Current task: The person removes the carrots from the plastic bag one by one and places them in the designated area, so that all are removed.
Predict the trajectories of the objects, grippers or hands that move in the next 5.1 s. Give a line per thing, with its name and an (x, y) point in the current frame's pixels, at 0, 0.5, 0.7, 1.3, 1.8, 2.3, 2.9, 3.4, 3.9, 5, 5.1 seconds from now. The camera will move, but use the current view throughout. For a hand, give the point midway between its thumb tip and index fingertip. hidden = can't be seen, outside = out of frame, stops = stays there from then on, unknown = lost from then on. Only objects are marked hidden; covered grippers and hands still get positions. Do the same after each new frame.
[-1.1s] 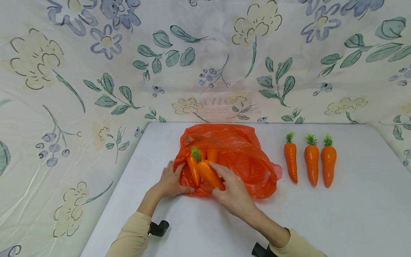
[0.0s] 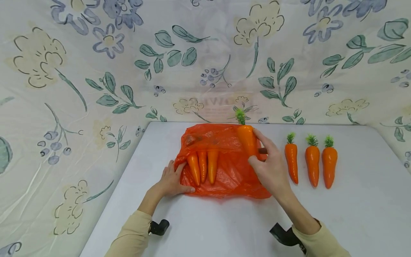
plump orange toy carrot: (250, 145) (268, 140) (273, 140) (293, 140) (313, 145) (333, 147) (344, 156) (344, 162) (336, 162) stops
right hand: (241, 142) (260, 135) (265, 135) (285, 135) (305, 140) (325, 141) (336, 151) (336, 157) (329, 158) stops

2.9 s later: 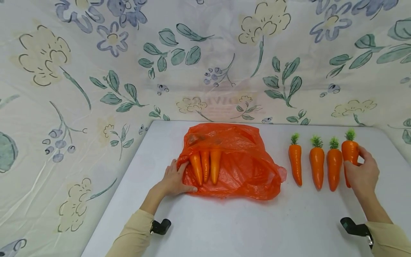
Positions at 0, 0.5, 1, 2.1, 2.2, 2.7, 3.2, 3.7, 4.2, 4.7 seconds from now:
plump orange toy carrot: (350, 158) (350, 164) (342, 165) (340, 166) (340, 166) (341, 166) (347, 166) stops
right hand: (341, 153) (342, 159) (334, 160) (333, 160) (333, 159) (333, 156) (318, 150) (305, 147) (293, 148) (279, 146)

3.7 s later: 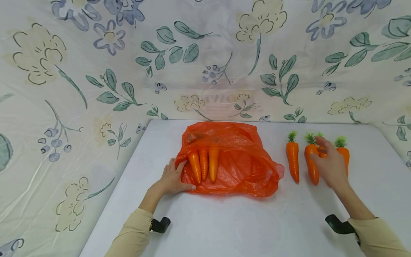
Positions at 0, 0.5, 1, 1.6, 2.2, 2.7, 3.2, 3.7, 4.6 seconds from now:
right hand: (302, 144) (290, 145) (277, 144) (266, 142) (247, 151) (234, 159) (217, 163) (207, 161) (205, 158)

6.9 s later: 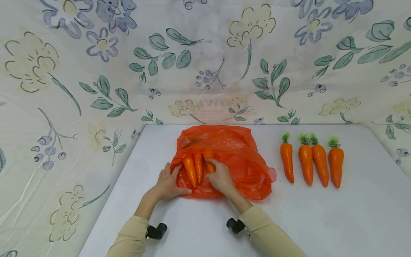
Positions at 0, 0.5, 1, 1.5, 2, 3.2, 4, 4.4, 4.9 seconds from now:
yellow-orange toy carrot: (209, 163) (211, 163) (210, 162) (212, 162) (215, 162) (210, 167) (215, 175) (215, 178) (212, 175)
right hand: (197, 167) (198, 166) (198, 166) (199, 165) (201, 164) (201, 174) (206, 180) stops

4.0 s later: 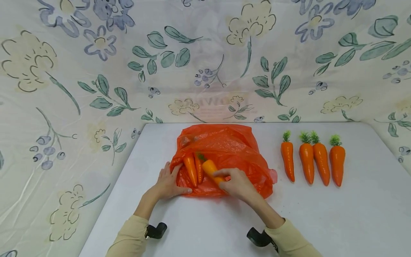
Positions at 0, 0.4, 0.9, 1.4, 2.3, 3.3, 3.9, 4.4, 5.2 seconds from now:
yellow-orange toy carrot: (215, 174) (215, 177) (212, 175) (220, 159) (253, 147) (296, 144) (331, 145) (351, 151) (354, 162)
right hand: (206, 179) (208, 183) (207, 181) (215, 168) (245, 152) (286, 145) (319, 147) (341, 155) (345, 166)

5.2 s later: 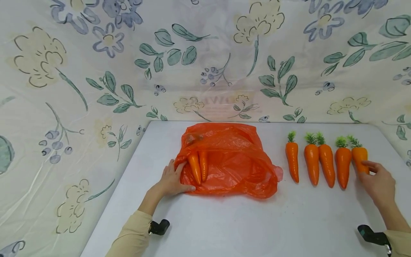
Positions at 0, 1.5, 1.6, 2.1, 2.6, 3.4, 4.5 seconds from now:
right hand: (351, 168) (343, 165) (339, 163) (318, 158) (299, 155) (264, 159) (213, 171)

